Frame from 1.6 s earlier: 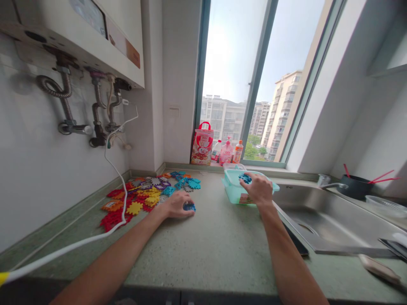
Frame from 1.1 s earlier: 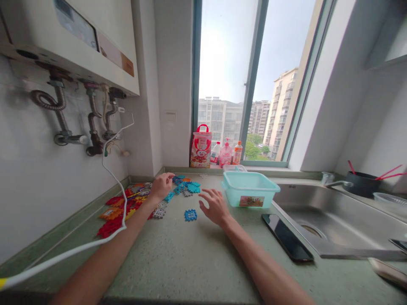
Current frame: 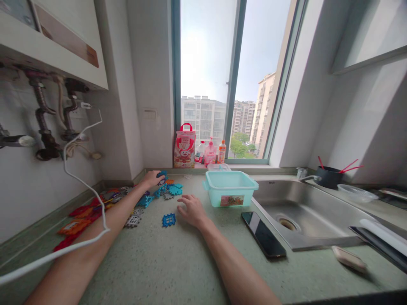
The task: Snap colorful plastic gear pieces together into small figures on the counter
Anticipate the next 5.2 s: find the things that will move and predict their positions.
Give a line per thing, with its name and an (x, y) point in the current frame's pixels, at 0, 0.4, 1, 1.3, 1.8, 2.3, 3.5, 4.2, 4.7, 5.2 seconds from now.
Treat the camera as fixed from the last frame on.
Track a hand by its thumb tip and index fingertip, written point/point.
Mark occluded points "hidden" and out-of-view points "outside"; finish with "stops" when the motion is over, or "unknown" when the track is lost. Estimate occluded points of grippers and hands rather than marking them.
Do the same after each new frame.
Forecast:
blue square gear piece: (169, 220) (169, 220) (169, 220) (169, 220) (169, 220) (169, 220) (169, 220) (169, 220) (176, 225) (178, 221)
dark blue gear piece: (162, 175) (170, 181) hidden hidden hidden hidden (156, 210) (156, 215) (161, 222) (162, 225)
left hand: (164, 177)/(162, 176) (173, 185)/(169, 185) (171, 193)/(174, 186) (171, 195)/(174, 188) (171, 200)/(175, 190) (177, 207)/(175, 201) (162, 211)/(164, 203) (166, 224)/(169, 213) (174, 232)/(177, 221) (176, 230)/(181, 216)
right hand: (178, 207)/(177, 203) (178, 208)/(176, 203) (178, 209)/(176, 205) (178, 210)/(176, 207) (178, 210)/(176, 206) (184, 207)/(185, 201) (183, 217)/(184, 210) (186, 218)/(188, 213) (182, 209)/(185, 206) (186, 210)/(189, 205)

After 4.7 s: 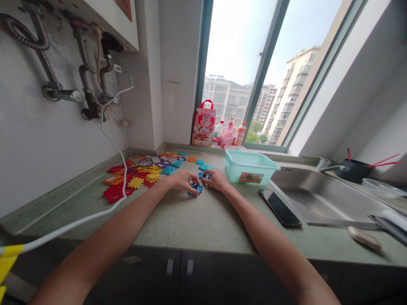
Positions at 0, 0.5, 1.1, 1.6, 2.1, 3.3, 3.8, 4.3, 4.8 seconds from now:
blue square gear piece: (196, 191) (198, 188) (196, 187) (245, 149) hidden hidden hidden hidden hidden
dark blue gear piece: (207, 175) (209, 175) (201, 184) hidden hidden hidden hidden hidden hidden
teal gear frame pieces: (169, 170) (169, 170) (169, 170) (169, 170) (169, 170) (169, 170) (175, 164) (201, 174) (207, 190)
left hand: (198, 195)/(199, 187) (199, 193)/(202, 183) (186, 165)/(186, 167) (189, 168)/(185, 173) (187, 169)/(184, 173) (172, 165)/(176, 162) (172, 170)/(167, 170) (196, 178)/(194, 177) (202, 192)/(201, 192)
right hand: (202, 179)/(203, 177) (206, 180)/(208, 176) (198, 192)/(195, 186) (243, 152)/(246, 145) (227, 160)/(223, 157) (207, 181)/(204, 174) (211, 180)/(210, 170) (213, 177)/(210, 170) (209, 188)/(203, 185)

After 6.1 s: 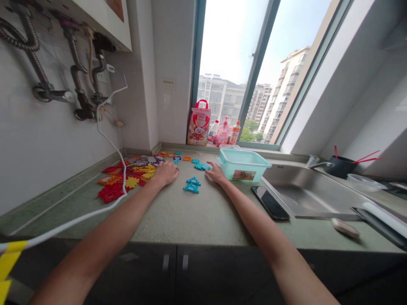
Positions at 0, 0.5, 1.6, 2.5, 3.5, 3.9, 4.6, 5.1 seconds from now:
stack of teal gears: (203, 167) (197, 163) (192, 159) (192, 167) (192, 170) stops
left hand: (179, 172)/(177, 171) (183, 172)/(183, 170) (186, 174)/(185, 175) (193, 168)/(190, 170) (190, 175)/(190, 172) (193, 178)/(191, 174) (193, 179)/(192, 171) (192, 179)/(194, 174)
right hand: (206, 171)/(205, 163) (198, 165)/(199, 161) (193, 164)/(193, 160) (196, 173)/(194, 161) (198, 172)/(199, 172) (198, 174)/(196, 170) (194, 177)/(192, 169) (193, 176)/(191, 171)

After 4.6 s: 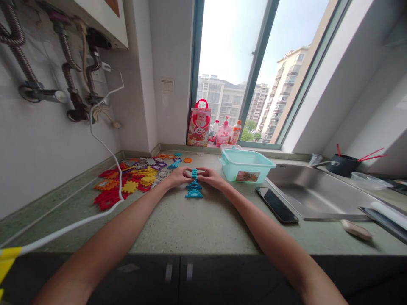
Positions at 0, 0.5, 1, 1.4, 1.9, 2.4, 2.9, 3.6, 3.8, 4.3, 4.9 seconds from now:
stack of teal gears: (194, 174) (194, 174) (197, 166) (195, 177) (193, 182) stops
left hand: (194, 181)/(193, 173) (193, 182)/(196, 175) (197, 175)/(196, 167) (193, 182)/(195, 176) (190, 188)/(192, 179) (189, 188)/(188, 183) (189, 190)/(188, 188) (191, 192)/(196, 179) (191, 193)/(195, 182) (192, 192)/(195, 182) (192, 195)/(194, 185)
right hand: (196, 179)/(193, 170) (195, 178)/(193, 173) (196, 171)/(199, 166) (196, 183)/(197, 179) (196, 187)/(195, 181) (198, 185)/(196, 181) (197, 185)/(196, 181) (196, 186)/(193, 175) (195, 188)/(193, 176) (195, 188)/(192, 178) (196, 189)/(190, 179)

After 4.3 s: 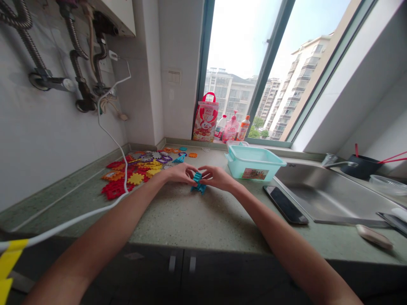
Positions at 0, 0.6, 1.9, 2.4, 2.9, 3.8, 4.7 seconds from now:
small teal gear piece: (183, 149) (183, 149) hidden (203, 158) (213, 174) hidden hidden
left hand: (197, 187)/(200, 177) (197, 190)/(199, 180) (195, 196)/(200, 179) (194, 196)/(199, 179) (193, 194)/(200, 176) (197, 194)/(202, 175) (197, 194)/(201, 178)

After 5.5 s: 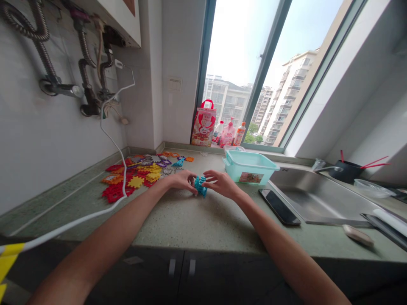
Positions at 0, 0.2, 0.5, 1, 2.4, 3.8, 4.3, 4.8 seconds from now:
stack of teal gears: (199, 183) (200, 183) (199, 182) (199, 184) (199, 180) (200, 181) (235, 153) hidden
left hand: (197, 196)/(197, 187) (197, 195)/(199, 187) (197, 195)/(197, 188) (194, 193)/(198, 179) (197, 189)/(196, 182) (194, 188)/(195, 179) (196, 189)/(197, 178) (197, 184)/(195, 176)
right hand: (202, 186)/(203, 177) (202, 187)/(203, 177) (200, 189)/(200, 178) (205, 180)/(207, 180) (202, 187)/(204, 186) (204, 188)/(205, 183) (234, 160)/(240, 156) (242, 156)/(246, 152)

